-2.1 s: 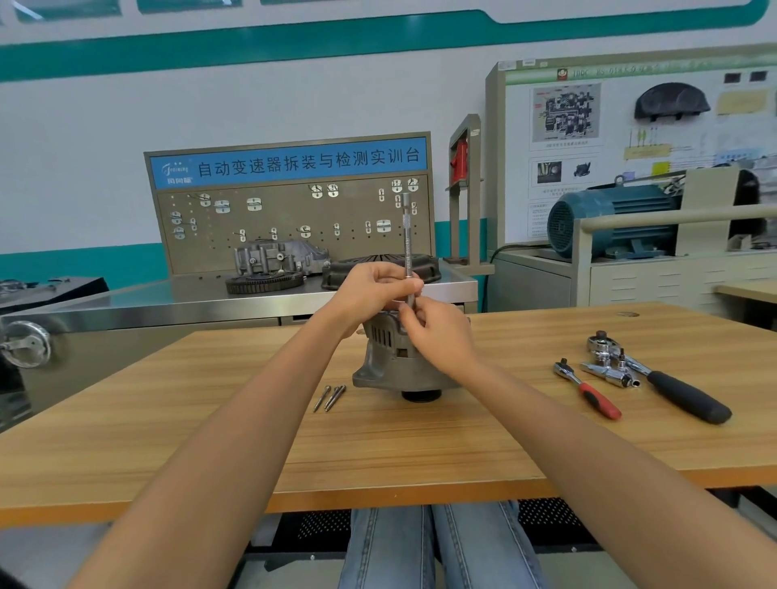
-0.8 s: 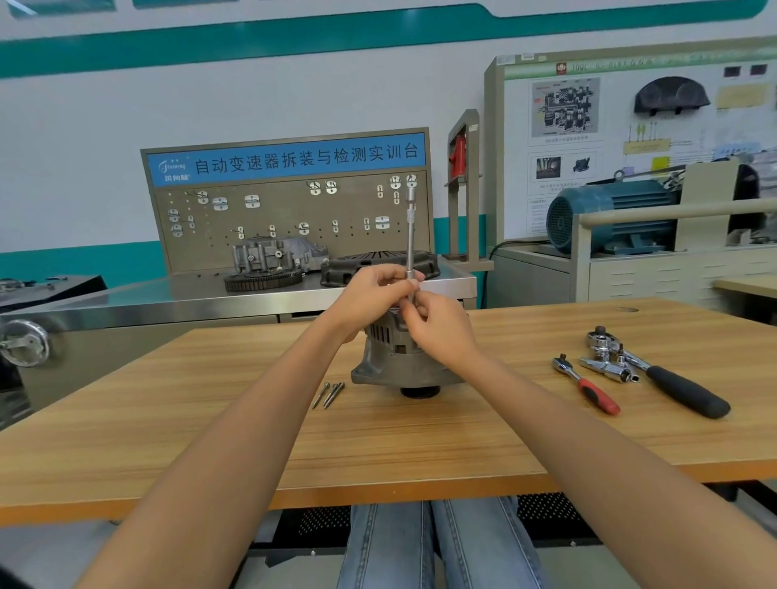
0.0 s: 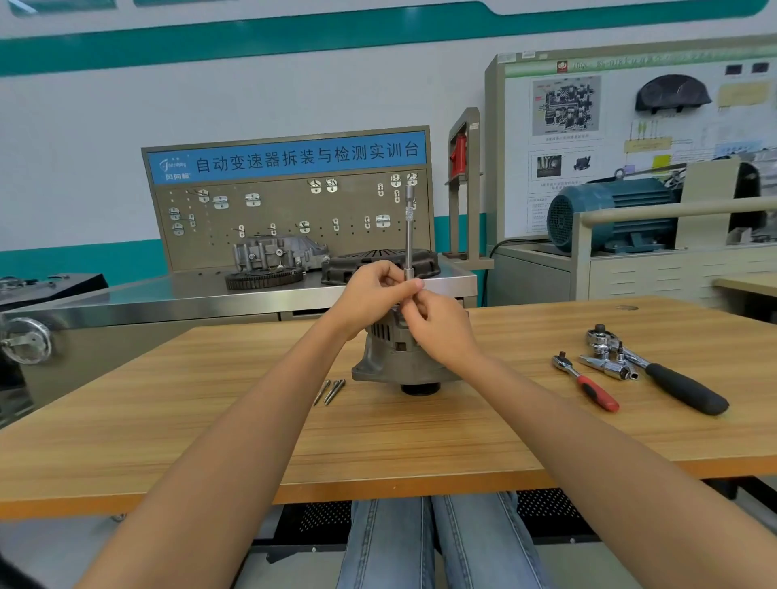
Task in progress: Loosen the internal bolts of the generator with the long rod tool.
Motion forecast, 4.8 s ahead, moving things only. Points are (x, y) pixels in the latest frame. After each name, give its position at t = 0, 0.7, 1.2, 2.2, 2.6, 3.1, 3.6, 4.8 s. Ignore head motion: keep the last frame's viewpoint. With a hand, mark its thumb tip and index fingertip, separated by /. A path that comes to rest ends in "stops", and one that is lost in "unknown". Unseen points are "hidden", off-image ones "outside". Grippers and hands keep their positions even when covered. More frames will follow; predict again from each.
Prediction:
left hand: (421, 281)/(411, 286) (423, 279)/(400, 287) (422, 281)/(400, 292) (415, 283)/(402, 301) (405, 283)/(410, 295) (410, 282)/(403, 292) (411, 282)/(405, 293) (408, 270)/(417, 287)
right hand: (400, 298)/(402, 314) (398, 298)/(402, 311) (395, 296)/(401, 305) (397, 301)/(408, 297) (406, 295)/(403, 308) (405, 297)/(407, 304) (406, 296)/(398, 292) (402, 296)/(399, 305)

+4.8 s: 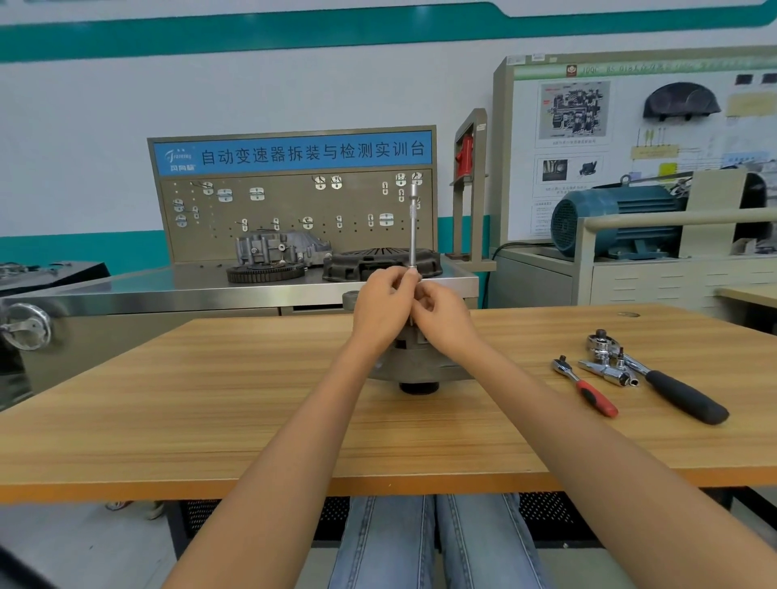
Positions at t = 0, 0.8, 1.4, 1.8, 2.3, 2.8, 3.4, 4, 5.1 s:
left hand: (411, 268)/(419, 285) (416, 264)/(415, 275) (428, 272)/(398, 273) (403, 270)/(414, 261) (419, 272)/(411, 270) (426, 266)/(416, 274) (425, 270)/(405, 271) (416, 266)/(424, 267) (418, 263)/(422, 269)

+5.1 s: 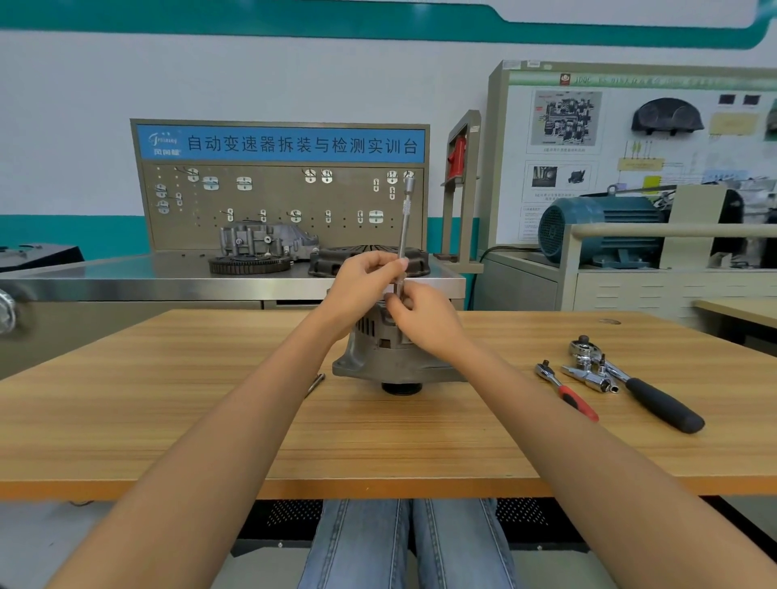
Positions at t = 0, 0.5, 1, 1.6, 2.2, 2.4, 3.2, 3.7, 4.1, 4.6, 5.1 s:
left hand: (406, 261)/(411, 267) (406, 257)/(409, 265) (408, 259)/(404, 265) (409, 261)/(400, 269) (406, 262)/(401, 264) (402, 266)/(411, 259) (406, 264)/(397, 269) (401, 264)/(412, 263) (406, 263)/(399, 265) (404, 265)/(395, 264) (403, 263)/(405, 265)

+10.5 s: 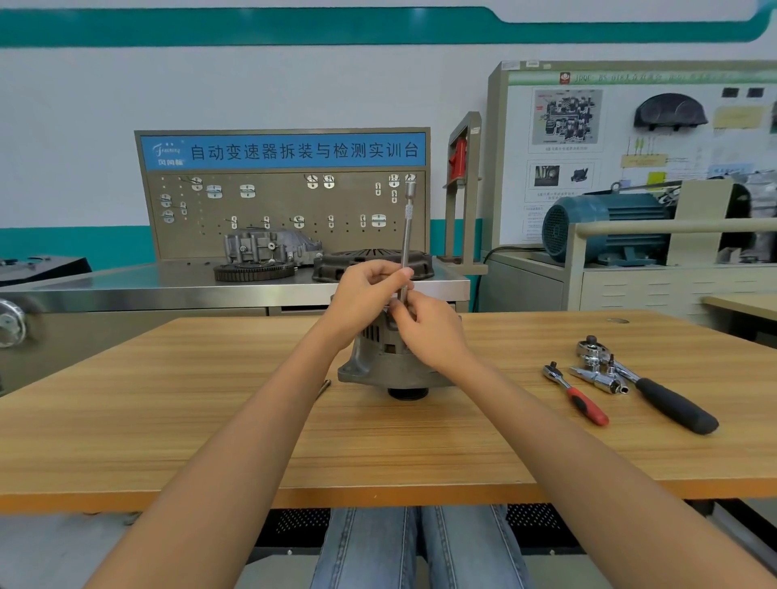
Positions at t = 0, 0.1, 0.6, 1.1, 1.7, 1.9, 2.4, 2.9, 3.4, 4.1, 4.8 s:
left hand: (410, 269)/(414, 273) (410, 271)/(403, 275) (404, 267)/(414, 279) (407, 269)/(412, 281) (411, 266)/(407, 277) (401, 270)/(410, 264) (415, 266)/(397, 266) (418, 272)/(402, 268) (417, 268)/(411, 274) (414, 271)/(412, 287) (414, 270)/(408, 281)
right hand: (390, 299)/(394, 318) (390, 300)/(395, 317) (390, 297)/(391, 308) (390, 296)/(391, 308) (384, 296)/(389, 311) (388, 295)/(389, 316) (388, 305)/(390, 309) (391, 312)/(384, 301) (389, 304)/(386, 306) (388, 310)/(390, 310) (386, 303)/(391, 317)

